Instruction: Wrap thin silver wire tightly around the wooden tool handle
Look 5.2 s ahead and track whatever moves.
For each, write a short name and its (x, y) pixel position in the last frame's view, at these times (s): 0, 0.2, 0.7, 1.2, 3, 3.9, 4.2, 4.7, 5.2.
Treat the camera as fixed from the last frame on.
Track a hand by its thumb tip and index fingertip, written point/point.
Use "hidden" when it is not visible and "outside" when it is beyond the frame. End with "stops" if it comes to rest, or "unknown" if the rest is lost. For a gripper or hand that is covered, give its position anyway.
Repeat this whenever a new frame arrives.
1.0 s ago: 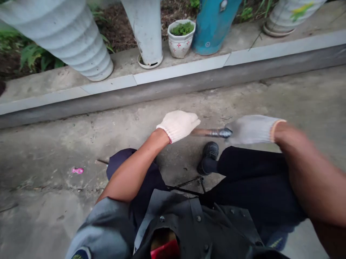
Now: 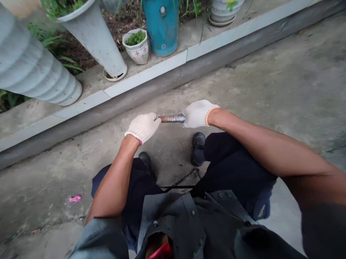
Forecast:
wooden-handled tool with wire wrapping: (173, 119) (168, 111) (175, 137) (166, 102) (166, 100) (163, 102) (165, 113) (162, 109) (158, 133)
thin silver wire: (159, 118) (162, 113) (161, 113) (159, 112) (160, 109) (158, 112) (156, 116) (153, 115) (150, 129)
right hand: (185, 126)/(189, 122) (179, 120)/(184, 116) (189, 145)/(193, 137) (171, 122)/(176, 115) (175, 113)/(183, 111) (169, 113)/(177, 112) (172, 130)/(174, 125) (173, 115)/(178, 112) (172, 142)/(177, 135)

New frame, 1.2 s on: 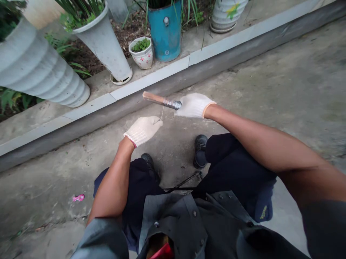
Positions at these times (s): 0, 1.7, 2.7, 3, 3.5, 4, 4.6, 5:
wooden-handled tool with wire wrapping: (169, 104) (169, 102) (166, 104) (168, 114) (165, 110) (161, 133) (149, 92) (135, 110)
thin silver wire: (162, 113) (163, 110) (161, 113) (159, 117) (157, 116) (154, 129) (147, 106) (130, 112)
left hand: (161, 122)/(155, 131) (165, 122)/(164, 128) (162, 125)/(157, 133) (152, 122)/(152, 125) (158, 123)/(152, 130) (148, 125)/(150, 126) (147, 122)/(148, 125) (125, 113)/(128, 115)
right hand: (173, 123)/(178, 117) (177, 114)/(185, 112) (172, 115)/(180, 113) (174, 130)/(176, 125) (176, 117)/(180, 114) (174, 141)/(179, 136) (156, 105)/(162, 105) (146, 122)/(153, 118)

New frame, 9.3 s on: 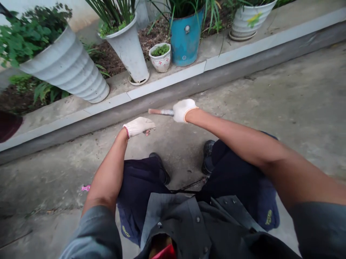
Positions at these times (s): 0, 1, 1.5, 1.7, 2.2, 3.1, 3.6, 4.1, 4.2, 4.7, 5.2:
wooden-handled tool with wire wrapping: (165, 112) (163, 125) (162, 133) (162, 123) (163, 100) (164, 99) (167, 135) (159, 104) (157, 103) (169, 130) (160, 105)
thin silver wire: (158, 121) (159, 117) (155, 128) (162, 128) (158, 110) (158, 108) (157, 130) (154, 113) (153, 111) (161, 125) (157, 113)

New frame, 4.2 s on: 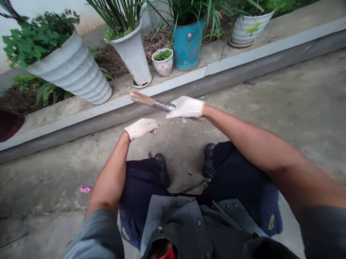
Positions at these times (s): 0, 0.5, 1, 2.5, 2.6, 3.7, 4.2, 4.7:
wooden-handled tool with wire wrapping: (159, 105) (170, 133) (162, 107) (174, 134) (177, 135) (176, 128) (171, 109) (177, 132)
thin silver wire: (155, 113) (163, 128) (158, 115) (164, 129) (167, 129) (168, 128) (164, 116) (170, 132)
left hand: (159, 126)/(158, 132) (160, 126)/(159, 127) (163, 126)/(161, 132) (161, 125)/(157, 130) (161, 126)/(158, 130) (166, 128)/(161, 133) (163, 124)/(160, 131) (166, 131)/(161, 136)
right hand: (167, 118)/(174, 117) (182, 136)/(184, 132) (171, 120)/(177, 118) (188, 142)/(193, 136) (191, 140)/(196, 134) (190, 135)/(192, 130) (178, 121)/(185, 118) (189, 136)/(191, 133)

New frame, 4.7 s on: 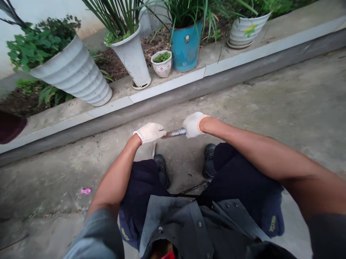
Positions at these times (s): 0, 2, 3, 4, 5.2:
wooden-handled tool with wire wrapping: (176, 132) (176, 123) (178, 126) hidden hidden
thin silver wire: (169, 132) (169, 125) (170, 128) (173, 127) (171, 122)
left hand: (165, 132)/(160, 137) (165, 128)/(161, 134) (169, 130)/(163, 136) (172, 130)/(164, 137) (172, 128)/(166, 134)
right hand: (188, 137)/(190, 133) (187, 127)/(192, 124) (189, 132)/(192, 128) unknown

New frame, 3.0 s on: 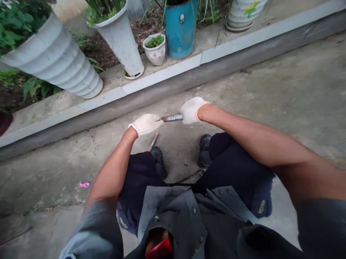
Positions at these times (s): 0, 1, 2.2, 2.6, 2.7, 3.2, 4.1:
wooden-handled tool with wire wrapping: (172, 117) hidden hidden (172, 127) (174, 136) (173, 104) (175, 118)
thin silver wire: (164, 119) (168, 119) (165, 114) (164, 122) (165, 127) (168, 113) (169, 119)
left hand: (163, 122)/(157, 129) (166, 122)/(159, 129) (166, 120)/(160, 126) (161, 119)/(161, 122) (162, 118)/(161, 122) (168, 122)/(163, 129) (167, 118)/(163, 125)

